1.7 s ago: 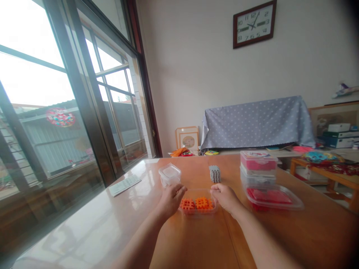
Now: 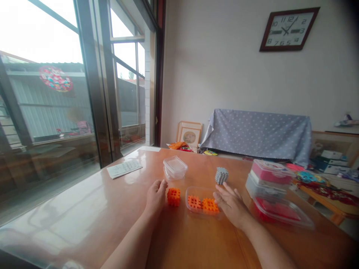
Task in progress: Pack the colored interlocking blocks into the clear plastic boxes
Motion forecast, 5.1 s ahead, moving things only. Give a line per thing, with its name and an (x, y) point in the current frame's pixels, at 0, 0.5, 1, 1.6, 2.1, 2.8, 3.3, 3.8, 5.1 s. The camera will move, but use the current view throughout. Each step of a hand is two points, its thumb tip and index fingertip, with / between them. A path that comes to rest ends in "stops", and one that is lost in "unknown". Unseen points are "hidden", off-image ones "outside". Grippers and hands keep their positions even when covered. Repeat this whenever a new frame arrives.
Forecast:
orange waffle block: (173, 194) (173, 194) (173, 194) (173, 194) (173, 194) (173, 193) (194, 188) (207, 202) (210, 199)
left hand: (166, 180)/(168, 187) (167, 179)/(168, 186) (163, 179)/(170, 184) (163, 180)/(171, 183) (160, 178)/(170, 180) (159, 177)/(168, 177) stops
right hand: (215, 195)/(212, 194) (221, 189)/(216, 193) (220, 190)/(216, 192) (220, 190)/(217, 188) (209, 191)/(208, 183) (176, 199)/(172, 188) (196, 194)/(194, 187) (199, 198)/(197, 193) (216, 202)/(208, 194)

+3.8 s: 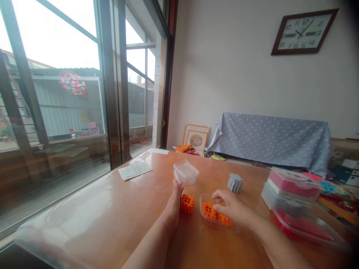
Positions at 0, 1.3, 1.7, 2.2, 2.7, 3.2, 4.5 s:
orange waffle block: (187, 200) (187, 200) (187, 200) (187, 201) (211, 202) (208, 208) (209, 206)
right hand: (216, 207)/(213, 201) (235, 212)/(225, 202) (215, 202)/(209, 193) (190, 207)/(188, 200) (215, 208)/(211, 200) (204, 202)/(201, 194) (234, 212)/(229, 202)

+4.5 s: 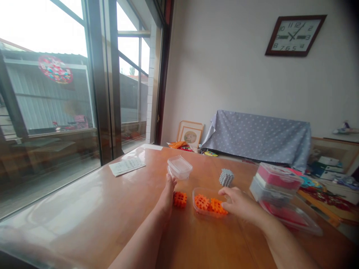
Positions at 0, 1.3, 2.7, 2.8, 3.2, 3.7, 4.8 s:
orange waffle block: (180, 197) (180, 197) (198, 192) (203, 194) (202, 201) hidden hidden
orange waffle block: hidden hidden (179, 199) (179, 199) (179, 199) (178, 198) (219, 203)
right hand: (225, 204)/(220, 196) (222, 209)/(218, 203) (202, 198)/(199, 189) (207, 201)/(204, 193) (202, 199)/(200, 191) (181, 203)/(181, 199) (217, 202)/(214, 191)

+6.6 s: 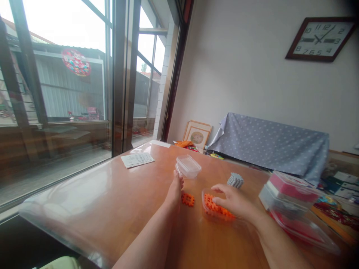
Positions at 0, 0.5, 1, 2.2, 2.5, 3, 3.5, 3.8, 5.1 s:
clear plastic box: (188, 168) (188, 168) (188, 168) (188, 168) (188, 168) (188, 168) (188, 168) (191, 167) (172, 167)
clear plastic lid: (188, 164) (188, 164) (188, 164) (188, 164) (188, 164) (188, 164) (188, 164) (191, 163) (172, 162)
orange waffle block: (188, 200) (186, 199) (185, 204) (228, 203) stops
right hand: (214, 199)/(210, 190) (190, 204)/(188, 200) (187, 199)/(188, 196) (235, 208)/(228, 193) (236, 207)/(228, 197) (242, 197)/(238, 192) (242, 198)/(237, 195) stops

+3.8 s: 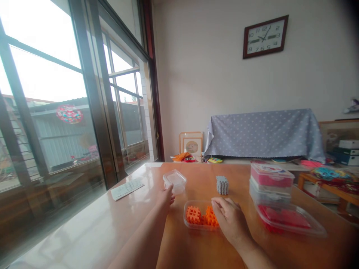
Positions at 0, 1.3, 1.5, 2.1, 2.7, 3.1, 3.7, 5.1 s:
clear plastic lid: hidden (173, 187) (173, 187) (173, 184) (185, 172) (203, 199) (203, 211) (202, 211)
clear plastic box: (175, 183) (149, 189) (145, 190) (148, 193) stops
clear plastic lid: (175, 179) (150, 185) (146, 186) (148, 189) stops
right hand: (214, 203)/(211, 203) (216, 203)/(214, 202) (215, 203)/(213, 203) (217, 200)/(215, 200) (223, 196)/(220, 194) (225, 193)/(222, 193) (219, 203)/(218, 202) (219, 206)/(217, 207)

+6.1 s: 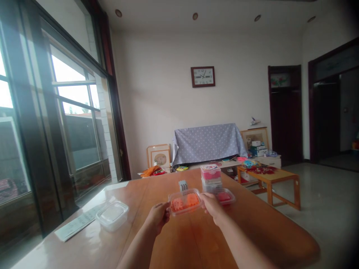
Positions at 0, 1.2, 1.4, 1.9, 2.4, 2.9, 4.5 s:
clear plastic box: (185, 205) (219, 196) stops
clear plastic lid: (185, 199) (219, 190) stops
clear plastic box: (112, 217) (112, 217) (112, 217) (112, 217) (123, 216) (151, 215) (164, 224)
clear plastic lid: (112, 212) (112, 212) (112, 212) (112, 212) (122, 211) (150, 209) (132, 202)
right hand: (199, 196)/(199, 201) (236, 185)/(235, 184) (238, 186)/(238, 185) (195, 204)/(195, 207) (167, 206)/(167, 213) (166, 218)/(166, 209) (175, 210)/(174, 209)

